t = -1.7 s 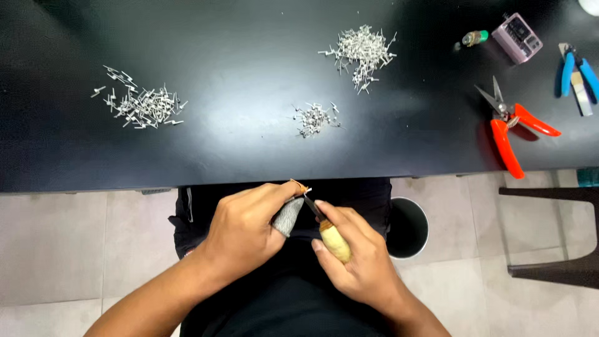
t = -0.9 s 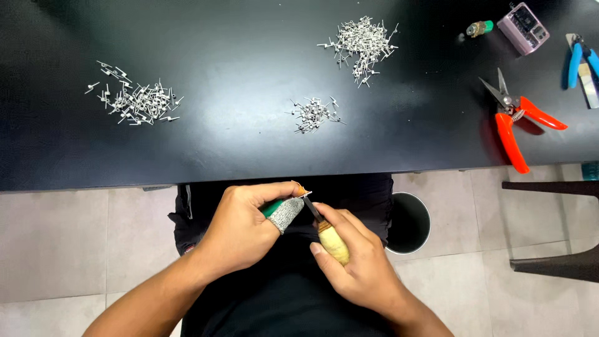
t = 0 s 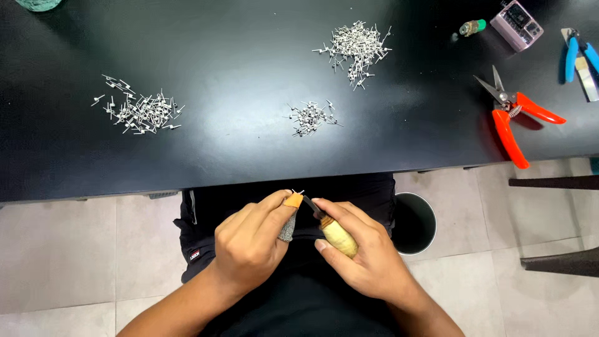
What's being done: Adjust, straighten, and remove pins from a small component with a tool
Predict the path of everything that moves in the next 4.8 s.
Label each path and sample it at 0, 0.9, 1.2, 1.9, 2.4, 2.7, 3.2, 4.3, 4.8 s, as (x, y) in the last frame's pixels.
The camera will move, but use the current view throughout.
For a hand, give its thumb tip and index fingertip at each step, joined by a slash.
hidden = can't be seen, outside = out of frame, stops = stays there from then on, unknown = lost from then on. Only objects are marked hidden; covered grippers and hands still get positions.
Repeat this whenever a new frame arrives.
hand tool with pale yellow handle and dark blade: (330, 227) (324, 233) (338, 242) (326, 264) (414, 132) (358, 92) (335, 93) (347, 205) (326, 229)
green-handled metal holder: hidden hidden hidden hidden (197, 183) (122, 132) (223, 185) (278, 217) (268, 213)
small metal component with pins: (297, 193) (294, 203) (290, 220) (277, 278) hidden hidden hidden hidden hidden
small metal component with pins: hidden hidden hidden hidden hidden hidden hidden (311, 199) (296, 191)
left hand: (277, 207)/(294, 203) (291, 213)/(286, 202) (279, 270)/(281, 256) (268, 277)/(268, 282) (189, 163)/(198, 142) (128, 115)/(121, 89) (256, 172)/(242, 145) (301, 215)/(312, 194) (294, 207)/(299, 188)
right hand: (319, 242)/(314, 200) (325, 237)/(314, 205) (336, 242)/(328, 234) (330, 256)/(311, 258) (373, 141)/(413, 89) (344, 104)/(348, 86) (342, 112)/(332, 95) (321, 220)/(343, 170) (312, 241)/(313, 203)

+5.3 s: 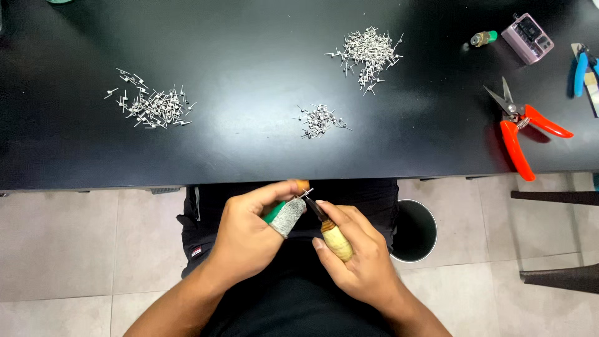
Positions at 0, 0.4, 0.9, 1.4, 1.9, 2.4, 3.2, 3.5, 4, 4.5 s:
hand tool with pale yellow handle and dark blade: (330, 230) (329, 226) (325, 229) (327, 231) (326, 229) (328, 229) (326, 233) (325, 235) (343, 235) (339, 270)
green-handled metal holder: (275, 212) (272, 211) (267, 210) (266, 208) (270, 210) (269, 212) (274, 224) (283, 231) hidden hidden
small metal component with pins: (306, 193) (305, 189) (300, 193) (298, 191) (301, 193) (295, 191) (293, 203) (295, 203) (293, 234) (290, 288)
left hand: (302, 211)/(306, 185) (293, 200)/(302, 187) (293, 205)/(304, 205) (280, 209)/(300, 196) (284, 211)/(305, 199) (287, 207)/(292, 189) (295, 216)/(282, 197) (293, 206)/(296, 208) (291, 228)/(289, 220) (286, 292)/(277, 295)
right hand: (317, 239)/(320, 203) (318, 235)/(320, 199) (315, 238)/(316, 203) (317, 244)/(314, 207) (315, 243)/(315, 206) (316, 242)/(316, 205) (316, 244)/(311, 209) (317, 246)/(310, 211) (343, 238)/(331, 215) (347, 265)/(325, 266)

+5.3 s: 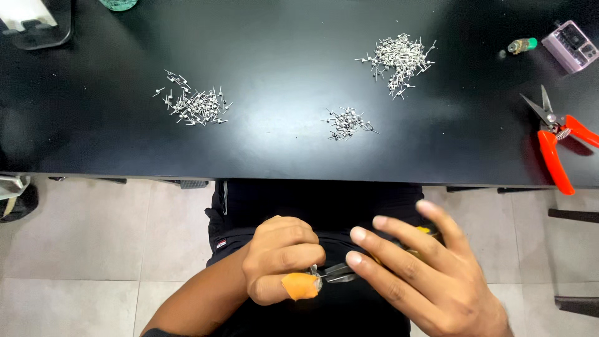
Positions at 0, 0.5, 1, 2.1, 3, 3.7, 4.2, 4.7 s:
hand tool with pale yellow handle and dark blade: (363, 265) (361, 264) (359, 269) (383, 123) (407, 207) (356, 232) stops
green-handled metal holder: hidden hidden hidden (199, 130) hidden (299, 208) (303, 210) hidden
small metal component with pins: hidden hidden hidden hidden (367, 209) (329, 189) (333, 194) (333, 186)
left hand: (310, 275)/(309, 279) (311, 271)/(303, 274) (309, 271)/(307, 276) (217, 115)/(200, 85) (343, 215)/(360, 210) (323, 206)/(330, 187) (329, 208)/(336, 192) (319, 195)/(329, 183)
right hand: (373, 265)/(355, 256) (379, 269)/(358, 252) (365, 268)/(348, 256) (381, 133)/(378, 123) (368, 211)/(381, 199) (339, 245)/(344, 204) (341, 242)/(344, 205) (341, 240)/(344, 202)

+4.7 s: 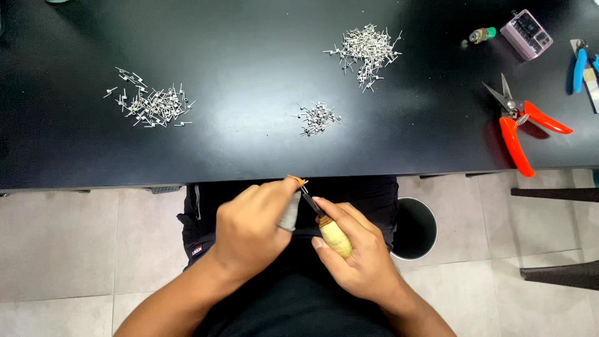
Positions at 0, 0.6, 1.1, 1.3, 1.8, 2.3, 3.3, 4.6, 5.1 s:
green-handled metal holder: hidden hidden (267, 203) (270, 206) (272, 207) (272, 214) (271, 225) (274, 210) (275, 210)
small metal component with pins: (303, 185) (303, 189) (298, 187) (302, 191) (300, 186) (301, 191) (294, 204) (305, 195) (304, 196)
left hand: (288, 195)/(298, 182) (291, 201)/(299, 187) (276, 206)/(299, 187) (281, 208)/(303, 188) (286, 198)/(292, 186) (281, 205)/(293, 191) (266, 218)/(302, 197) (289, 213)/(308, 198) (297, 210)/(308, 197)

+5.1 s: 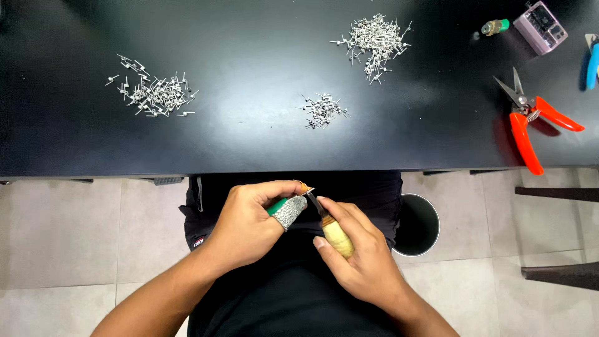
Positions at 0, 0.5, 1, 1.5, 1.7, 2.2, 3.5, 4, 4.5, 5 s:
hand tool with pale yellow handle and dark blade: (330, 226) (336, 225) (333, 226) (327, 230) (329, 229) (360, 244) (357, 99) (407, 85) (392, 189) (358, 197)
green-handled metal holder: (278, 205) (275, 207) (276, 210) (276, 213) (277, 214) hidden (154, 110) (234, 170) (251, 184) (266, 195)
small metal component with pins: hidden hidden hidden hidden hidden hidden hidden (368, 100) (348, 199) (327, 184)
left hand: (301, 205)/(312, 192) (289, 205)/(297, 186) (287, 206)/(298, 195) (299, 204)/(299, 196) (298, 199)/(295, 191) (290, 268)/(291, 258) (147, 113)/(152, 69) (263, 159)/(261, 138) (314, 207)/(339, 197) (315, 198)/(323, 183)
right hand: (318, 240)/(320, 198) (323, 240)/(322, 198) (321, 238)/(318, 198) (319, 238)/(315, 200) (327, 229)/(322, 197) (360, 237)/(347, 239) (355, 114)/(352, 96) (369, 101)/(387, 89) (352, 199)/(367, 183) (331, 216)/(354, 164)

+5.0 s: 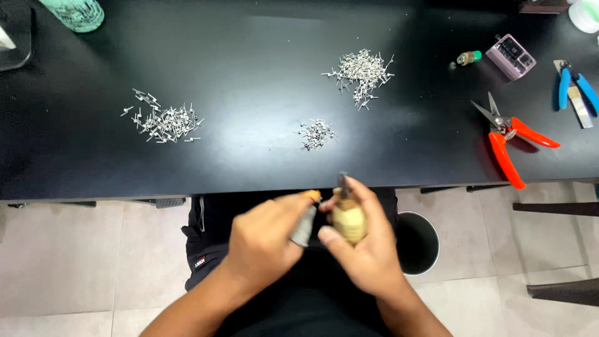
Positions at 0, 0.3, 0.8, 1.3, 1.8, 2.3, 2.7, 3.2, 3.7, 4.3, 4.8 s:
hand tool with pale yellow handle and dark blade: (348, 213) (330, 237) (324, 234) (324, 238) (322, 239) (320, 236) (324, 240) stops
green-handled metal holder: (262, 211) (269, 217) (272, 220) (270, 217) (271, 222) (271, 223) (270, 223) (269, 223) (271, 222) (272, 219) hidden
small metal component with pins: (318, 200) (296, 197) (303, 199) (298, 198) (301, 202) (300, 197) (300, 206) stops
left hand: (307, 214)/(314, 199) (294, 212)/(298, 195) (296, 217)/(306, 198) (289, 212)/(300, 192) (293, 218)/(303, 200) (280, 212)/(294, 195) (276, 223)/(297, 202) (287, 224)/(304, 213) (285, 222)/(300, 206) (286, 214)/(293, 199) (269, 221)/(295, 207)
right hand: (323, 231)/(344, 181) (313, 250)/(316, 210) (312, 247)/(313, 209) (313, 252)/(310, 215) (311, 251)/(312, 214) (311, 247)/(312, 211) (314, 252)/(315, 215) stops

